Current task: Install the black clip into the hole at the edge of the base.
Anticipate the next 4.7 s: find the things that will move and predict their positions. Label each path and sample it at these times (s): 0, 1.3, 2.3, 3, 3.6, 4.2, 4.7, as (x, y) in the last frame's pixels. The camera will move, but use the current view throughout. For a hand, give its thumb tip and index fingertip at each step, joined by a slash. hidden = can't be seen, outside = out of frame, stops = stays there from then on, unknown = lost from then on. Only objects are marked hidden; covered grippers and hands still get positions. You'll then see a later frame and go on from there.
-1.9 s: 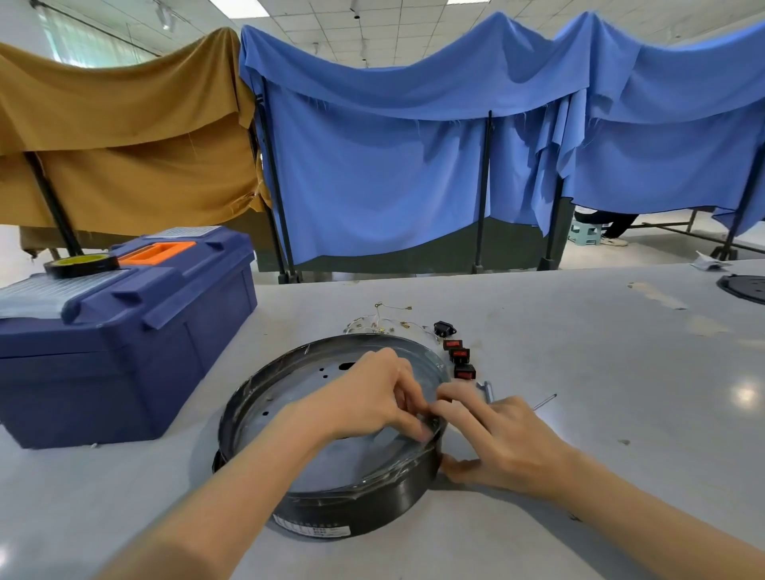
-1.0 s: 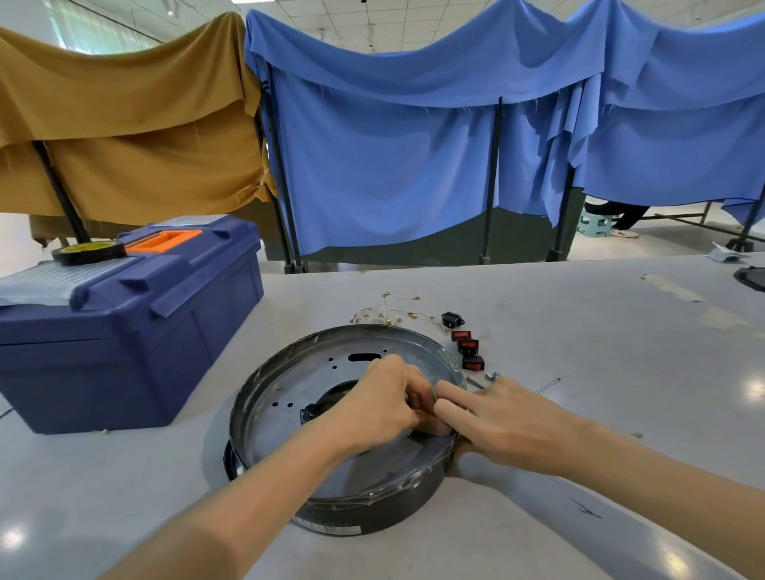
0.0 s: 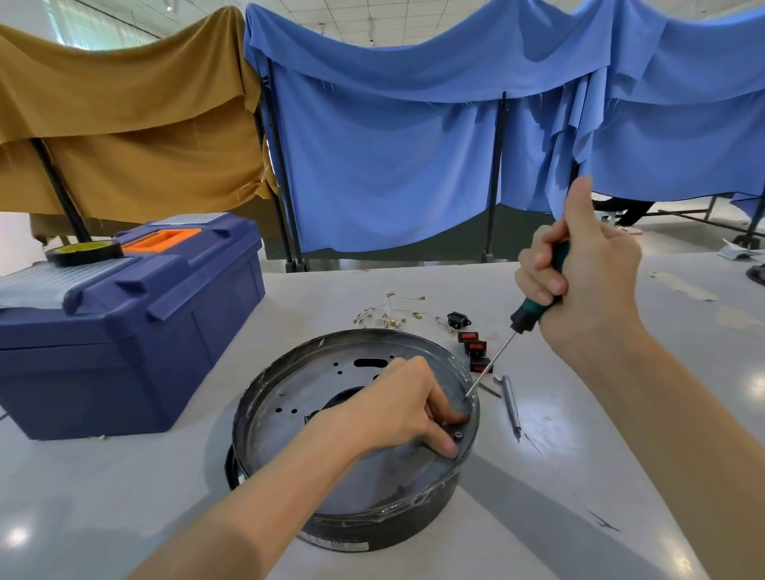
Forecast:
round dark metal base: (355, 435) (354, 433) (354, 434) (355, 435) (356, 434) (390, 471) (390, 470)
green-handled screwdriver: (524, 321) (465, 349) (477, 352) (465, 351) (457, 349) (482, 340) (491, 340)
long silver screw: (459, 435) (456, 434) (456, 435) (457, 436) (457, 436) (489, 426) (489, 423)
left hand: (458, 454)/(456, 429) (461, 452)/(459, 435) (458, 452)/(463, 422) (457, 454)/(455, 425) (457, 453)/(465, 406) (510, 437)/(467, 410) (515, 433)/(474, 420)
right hand: (579, 179)/(555, 243) (465, 262)/(457, 297) (461, 323)/(446, 310) (446, 319)/(440, 302) (444, 320)/(435, 297) (466, 307)/(450, 275) (496, 298)/(478, 280)

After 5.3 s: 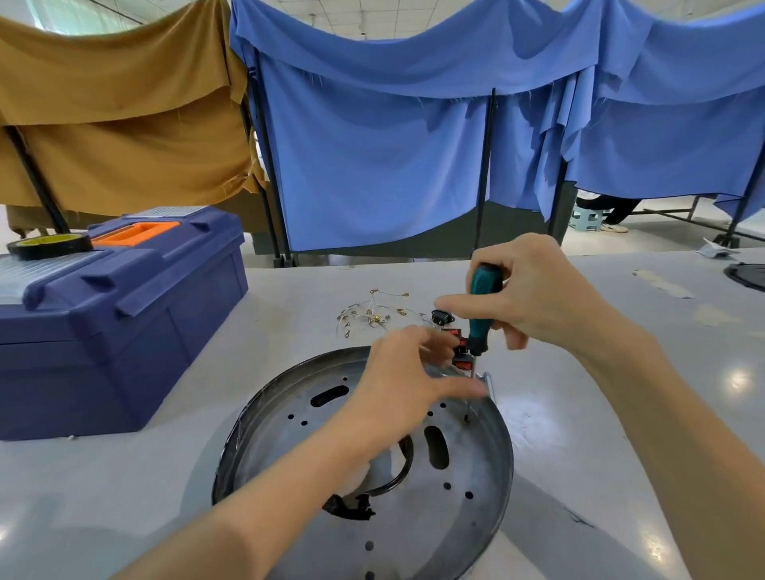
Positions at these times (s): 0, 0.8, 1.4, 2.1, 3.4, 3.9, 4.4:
left hand: (491, 389)/(466, 340) (492, 342)/(487, 341) (481, 339)/(498, 350) (473, 344)/(487, 355) (475, 347)/(496, 355) (470, 350)/(490, 357) (476, 360)/(498, 354)
right hand: (433, 300)/(475, 303) (437, 284)/(503, 277) (433, 276)/(486, 301) (418, 224)/(423, 293) (424, 243)/(477, 288) (432, 238)/(454, 299) (476, 245)/(470, 304)

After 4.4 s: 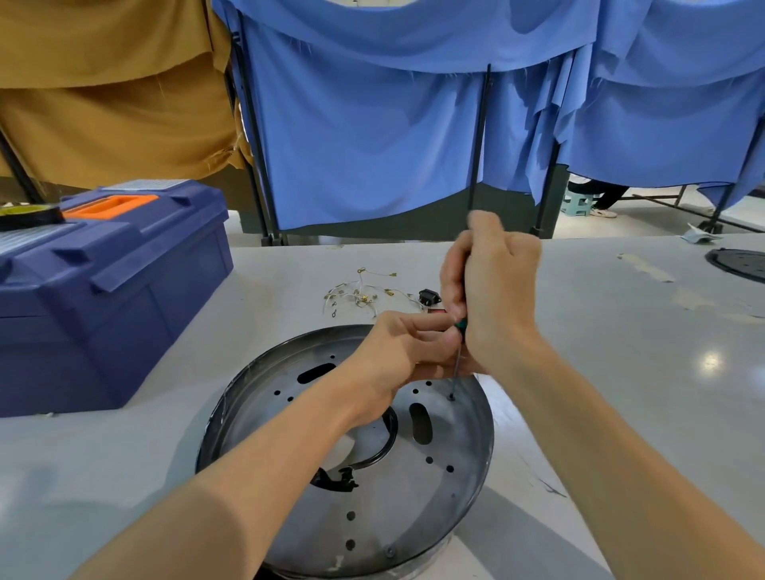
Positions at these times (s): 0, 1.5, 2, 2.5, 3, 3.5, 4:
green-handled screwdriver: (461, 326) (449, 324) (458, 324) (454, 323) (451, 322) (454, 326) (454, 342)
left hand: (459, 338)/(480, 332) (443, 323)/(466, 330) (452, 328)/(474, 333) (454, 348)/(470, 336) (450, 322)/(470, 321) (453, 323)/(476, 336) (452, 337)/(474, 334)
right hand: (462, 222)/(453, 282) (409, 223)/(448, 263) (404, 212)/(456, 272) (474, 222)/(432, 285) (438, 214)/(445, 259) (409, 221)/(461, 266) (459, 214)/(437, 274)

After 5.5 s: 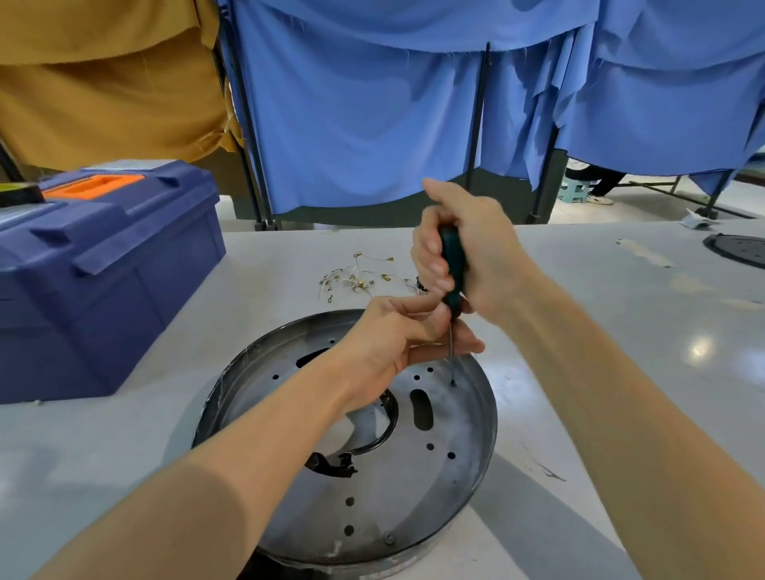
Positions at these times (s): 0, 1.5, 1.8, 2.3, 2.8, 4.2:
green-handled screwdriver: (452, 303) (455, 303) (459, 306) (467, 308) (459, 307) (456, 309)
left hand: (455, 312)/(474, 318) (454, 310)/(475, 319) (454, 310)/(479, 317) (466, 310)/(485, 313) (452, 313)/(470, 301) (449, 315)/(466, 307)
right hand: (426, 190)/(445, 251) (410, 191)/(447, 252) (447, 208)/(454, 246) (471, 203)/(450, 258) (432, 204)/(456, 244) (425, 200)/(453, 246)

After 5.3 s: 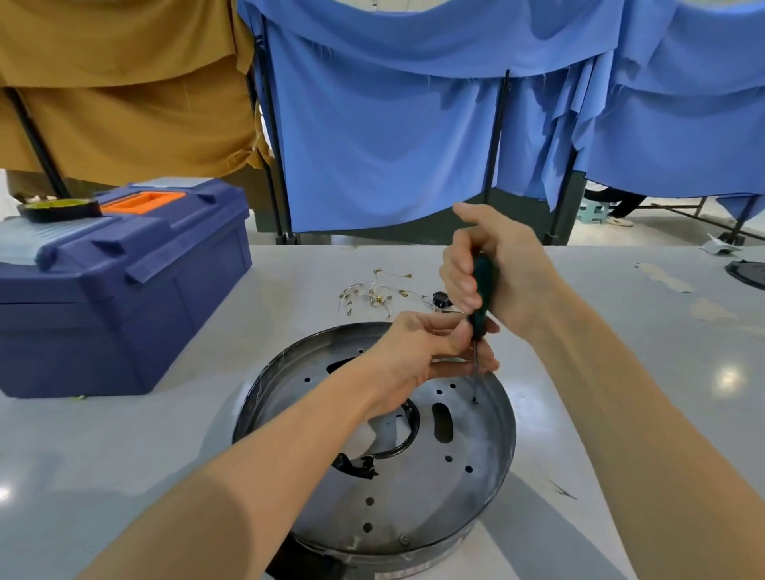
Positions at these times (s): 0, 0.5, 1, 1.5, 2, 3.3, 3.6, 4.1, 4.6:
long silver screw: (475, 401) (480, 402) (476, 399) (480, 394) (490, 396) (479, 396) (478, 394) (478, 396) (484, 403)
left hand: (476, 324)/(495, 334) (477, 350)/(497, 343) (482, 334)/(501, 334) (479, 333)/(501, 343) (481, 336)/(503, 341) (475, 329)/(496, 337) (475, 333)/(495, 335) (484, 331)/(506, 341) (483, 349)/(500, 343)
right hand: (449, 214)/(474, 271) (506, 221)/(459, 284) (491, 220)/(479, 277) (450, 217)/(490, 271) (450, 207)/(487, 270) (450, 218)/(463, 273) (441, 227)/(478, 273) (447, 224)/(492, 274) (527, 214)/(474, 287)

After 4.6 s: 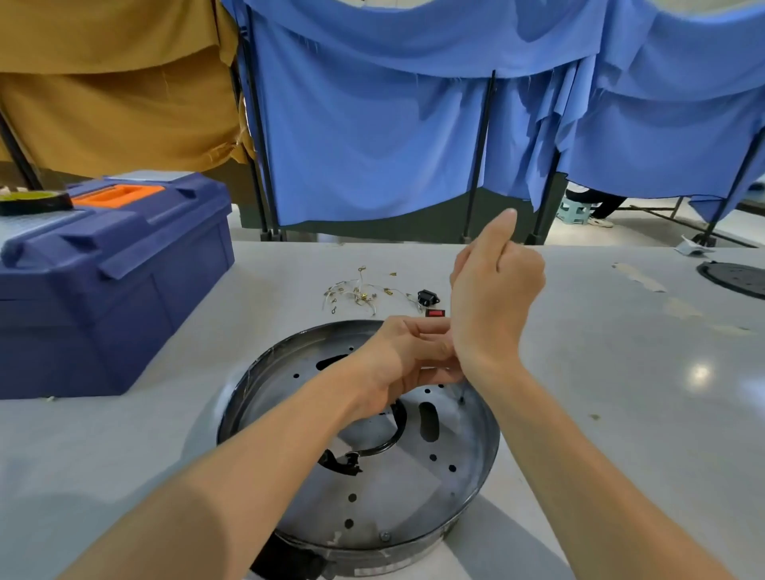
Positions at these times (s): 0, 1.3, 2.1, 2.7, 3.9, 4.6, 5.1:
round dark metal base: (359, 437) (359, 421) (344, 435) (346, 440) (382, 443) stops
green-handled screwdriver: hidden (521, 367) (497, 356) (505, 343) (478, 323) (472, 345) hidden
long silver screw: hidden hidden (449, 361) (451, 330) (392, 295) (394, 355) (393, 354)
left hand: (464, 347)/(481, 340) (392, 322)/(389, 329) (346, 347)/(319, 352) (356, 349)/(328, 354) (412, 302)/(417, 295) (379, 336)/(394, 342) (379, 339)/(395, 343)
right hand: (507, 214)/(456, 285) (445, 354)/(459, 358) (449, 345)/(450, 347) (443, 317)/(449, 325) (408, 301)/(414, 281) (389, 313)/(410, 333) (382, 316)/(425, 335)

